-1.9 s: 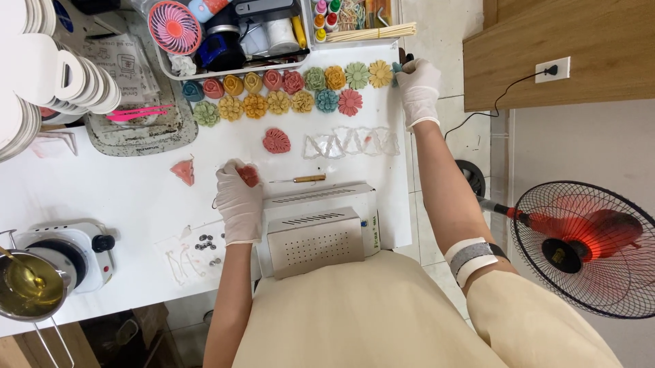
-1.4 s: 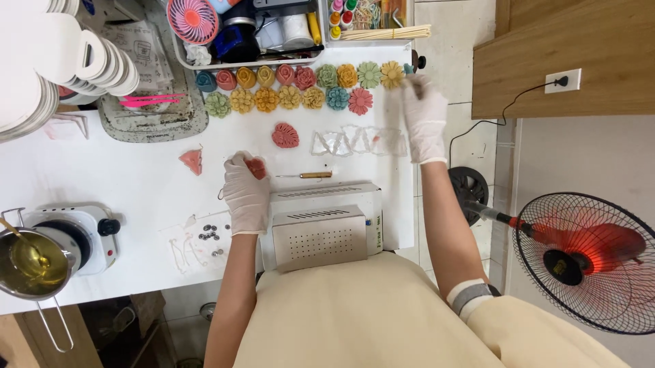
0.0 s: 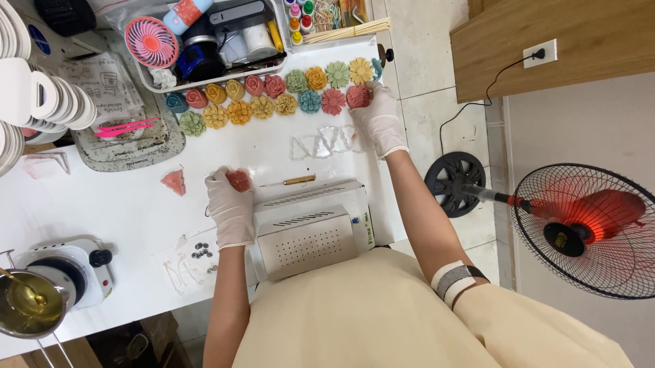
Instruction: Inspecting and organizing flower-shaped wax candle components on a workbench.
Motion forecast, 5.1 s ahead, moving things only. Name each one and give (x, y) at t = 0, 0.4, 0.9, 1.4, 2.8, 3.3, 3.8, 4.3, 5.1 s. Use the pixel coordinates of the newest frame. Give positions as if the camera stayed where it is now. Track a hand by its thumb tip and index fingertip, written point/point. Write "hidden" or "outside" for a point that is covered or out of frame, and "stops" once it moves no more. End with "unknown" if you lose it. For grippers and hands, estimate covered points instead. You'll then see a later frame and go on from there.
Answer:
round pink wax flower: (238, 180) (238, 177) (343, 123) (376, 94) (371, 86) (381, 87) stops
left hand: (247, 182)/(228, 169) (252, 181)/(227, 167) (326, 168)/(303, 117) (285, 194)/(256, 158) (245, 248)/(205, 236) (210, 238)/(174, 228) (192, 192)/(163, 167) (245, 185)/(217, 147) (240, 174)/(225, 137)
right hand: (352, 108)/(368, 83) (357, 106)/(367, 84) (346, 129)/(343, 112) (381, 97)/(385, 89) (350, 104)/(372, 78) (378, 127)/(400, 96) (390, 192)/(405, 169) (382, 180)/(403, 137) (376, 156)/(376, 104)

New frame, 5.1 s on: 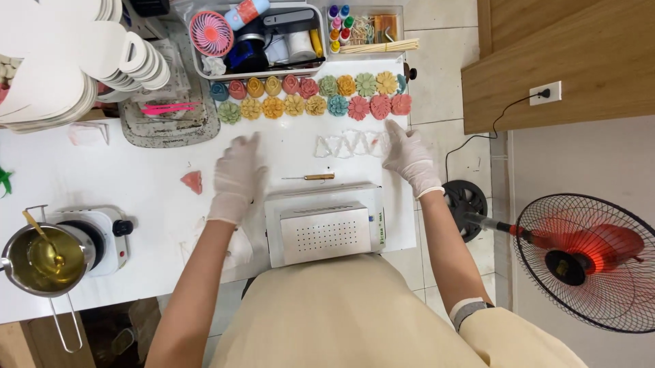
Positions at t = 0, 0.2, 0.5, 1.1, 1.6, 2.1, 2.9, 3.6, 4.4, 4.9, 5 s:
row of clear triangular molds: (357, 144) (357, 144) (361, 146) (319, 147) (267, 148) (249, 151) (273, 147) (263, 144) (257, 144) stops
left hand: (263, 169)/(255, 133) (324, 166)/(326, 123) (340, 169)/(346, 125) (303, 169)/(306, 132) (254, 167)/(253, 132) (248, 178)/(218, 129) (273, 169)/(259, 130) (241, 177)/(220, 128) (242, 167)/(228, 132) (243, 165)/(234, 132) (247, 164)/(238, 132)
right hand: (387, 169)/(392, 121) (385, 168)/(388, 125) (376, 167)/(378, 127) (339, 169)/(334, 126) (295, 164)/(284, 125) (282, 168)/(276, 117) (303, 166)/(297, 125) (313, 153)/(319, 129) (272, 169)/(266, 118) (255, 169)/(246, 129) (260, 165)/(251, 128)

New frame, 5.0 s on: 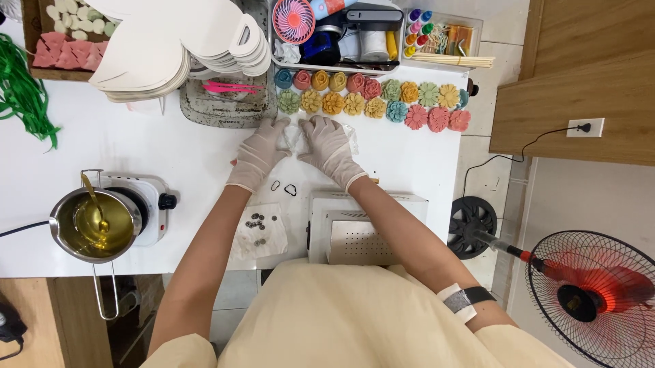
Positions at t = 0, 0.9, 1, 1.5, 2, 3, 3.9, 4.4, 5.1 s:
row of clear triangular molds: (308, 137) (311, 135) (311, 133) (317, 134) (318, 132) (327, 132) (335, 135) stops
left hand: (289, 155)/(287, 121) (294, 150)/(293, 112) (294, 154)/(290, 113) (308, 153)/(291, 95) (308, 151)/(292, 96) (317, 160)/(311, 107) (338, 153)/(334, 117) (324, 158)/(327, 116) (330, 155)/(327, 117)
right hand: (302, 159)/(302, 121) (316, 157)/(322, 113) (323, 159)/(329, 115) (328, 158)/(338, 119) (331, 153)/(342, 116) (348, 155)/(356, 120) (354, 157)/(361, 124) (352, 149)/(353, 119) (358, 150)/(360, 116)

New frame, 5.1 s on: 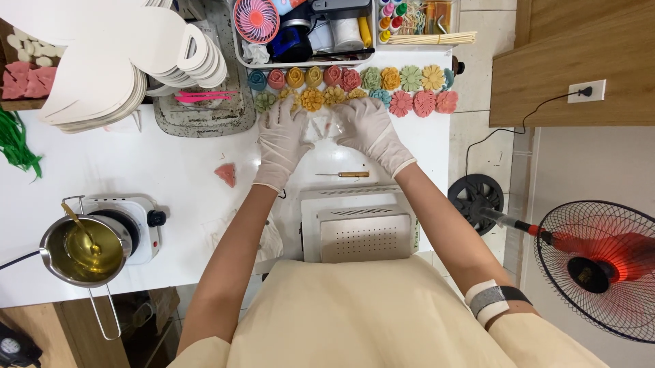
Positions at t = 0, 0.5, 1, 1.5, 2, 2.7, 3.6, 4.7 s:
pink triangular wax piece: (226, 174) (226, 174) (226, 174) (226, 174) (226, 174) (312, 178) (321, 173) (320, 167)
single clear triangular mold: (226, 174) (226, 174) (226, 174) (226, 174) (226, 174) (312, 178) (321, 173) (320, 167)
left hand: (313, 151)/(304, 113) (338, 148)/(334, 109) (335, 147)/(337, 111) (331, 152)/(330, 109) (232, 189)/(190, 164) (318, 223)/(301, 190) (307, 193)/(305, 169) (317, 188)/(301, 160)
right hand: (341, 143)/(338, 107) (355, 158)/(355, 115) (359, 145)/(358, 114) (360, 144)/(357, 110) (372, 158)/(374, 135) (320, 201)/(311, 182) (325, 190)/(312, 180) (327, 194)/(328, 175)

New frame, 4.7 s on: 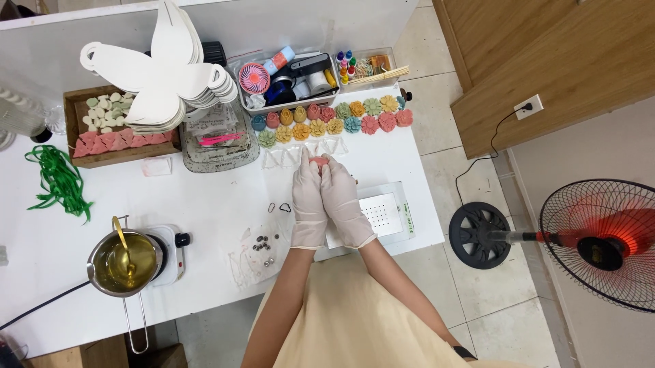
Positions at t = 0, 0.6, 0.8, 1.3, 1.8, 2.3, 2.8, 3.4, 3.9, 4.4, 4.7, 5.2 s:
pink triangular wax piece: (319, 164) (321, 148) (317, 149) (320, 154) (324, 153) (324, 155) (318, 146) (323, 150) (320, 154) (297, 177) (279, 201) (259, 247)
single clear triangular mold: (319, 164) (320, 147) (317, 148) (320, 152) (324, 150) (323, 153) (319, 143) (329, 148) (330, 137) (359, 130) (323, 155) (279, 158)
left hand: (318, 165)/(303, 148) (305, 155)/(310, 143) (296, 146)/(304, 136) (314, 152)/(314, 134) (320, 153)/(319, 137) (318, 152)/(317, 136) (309, 146)/(310, 132) (315, 150)/(325, 141) (313, 155)/(320, 146) (287, 168)/(285, 175) (256, 195)/(255, 183) (234, 247)/(243, 237)
right hand: (326, 166)/(325, 156) (330, 154)/(321, 149) (336, 145)/(334, 131) (330, 149)/(328, 134) (331, 152)/(327, 146) (332, 150)/(328, 148) (329, 150)/(324, 143) (322, 160)/(332, 135) (332, 152)/(343, 132) (374, 129)/(355, 126) (337, 145)/(321, 147) (285, 166)/(278, 154)

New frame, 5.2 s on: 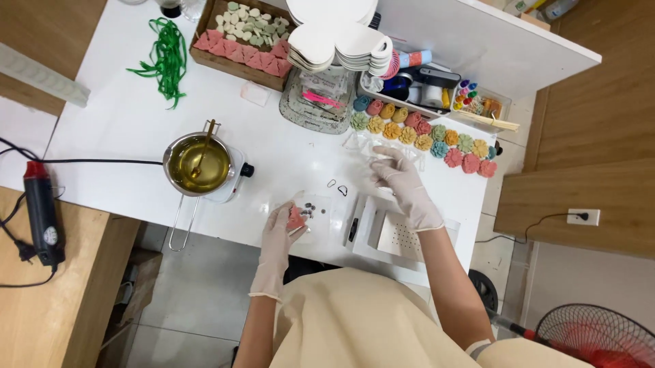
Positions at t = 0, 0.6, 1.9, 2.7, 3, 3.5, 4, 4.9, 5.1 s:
pink triangular wax piece: (296, 218) (315, 215) (323, 210) (304, 201) (300, 212) (293, 179) (293, 82) (297, 45) (298, 43)
single clear triangular mold: (375, 158) (435, 184) (428, 168) (428, 161) stops
left hand: (285, 210)/(295, 204) (309, 203)/(317, 201) (306, 200)/(319, 192) (298, 197)/(307, 188) (295, 196)/(296, 192) (283, 180)/(283, 175) (251, 154)/(259, 144) (227, 143)/(235, 132) (227, 140)/(235, 130)
right hand: (373, 168)/(372, 153) (438, 183)/(440, 184) (418, 177)/(435, 160) (303, 208)/(306, 200) (300, 211)/(301, 204) (303, 182)/(302, 176) (300, 86)/(301, 83) (300, 41)/(305, 44) (303, 40)/(309, 39)

